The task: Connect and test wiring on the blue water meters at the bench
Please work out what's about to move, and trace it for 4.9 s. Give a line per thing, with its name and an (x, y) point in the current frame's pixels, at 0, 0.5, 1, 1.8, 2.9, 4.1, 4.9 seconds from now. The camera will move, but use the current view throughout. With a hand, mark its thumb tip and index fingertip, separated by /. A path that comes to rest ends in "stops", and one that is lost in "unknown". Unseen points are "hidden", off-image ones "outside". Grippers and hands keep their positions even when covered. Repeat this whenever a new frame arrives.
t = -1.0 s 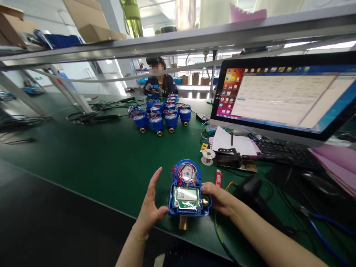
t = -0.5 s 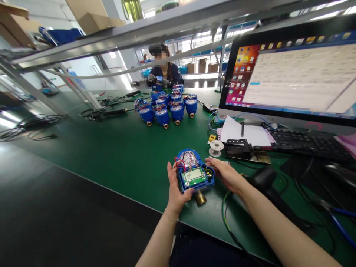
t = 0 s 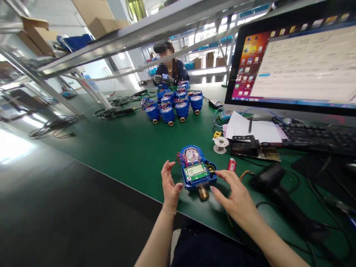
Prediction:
blue water meter with open circuit board: (196, 170) (196, 170) (197, 171) (197, 170) (215, 170) (213, 169) (212, 169)
small red lighter: (232, 165) (232, 165) (232, 165) (232, 165) (232, 168) (244, 152) (234, 166)
left hand: (181, 185)/(168, 163) (183, 149)/(184, 151) (189, 153)/(191, 152) (193, 157)/(194, 156) (211, 161)/(214, 160) (214, 164)/(219, 163) (218, 168)/(218, 163)
right hand: (214, 185)/(214, 173) (209, 157)/(206, 153) (193, 152)/(191, 153) (204, 152)/(201, 151) (234, 163)/(230, 161) (234, 153)/(231, 158) (227, 156)/(234, 172)

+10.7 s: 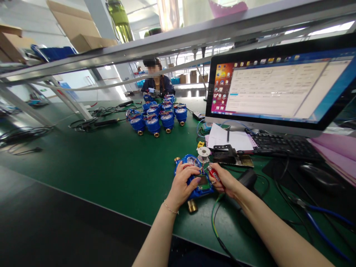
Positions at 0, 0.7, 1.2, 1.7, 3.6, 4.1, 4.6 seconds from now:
blue water meter with open circuit board: (196, 179) (196, 179) (196, 178) (196, 179) (188, 177) stops
small red lighter: (214, 174) (212, 174) (212, 175) (221, 163) (212, 174) stops
left hand: (199, 178)/(201, 176) (199, 178)/(200, 176) (200, 178)/(201, 176) (198, 172)/(198, 168) (196, 206)/(177, 168) (192, 199)/(175, 169) (193, 200)/(173, 172)
right hand: (210, 164)/(215, 180) (208, 164)/(214, 180) (207, 163)/(215, 181) (213, 158)/(220, 175) (241, 195)/(237, 185) unknown

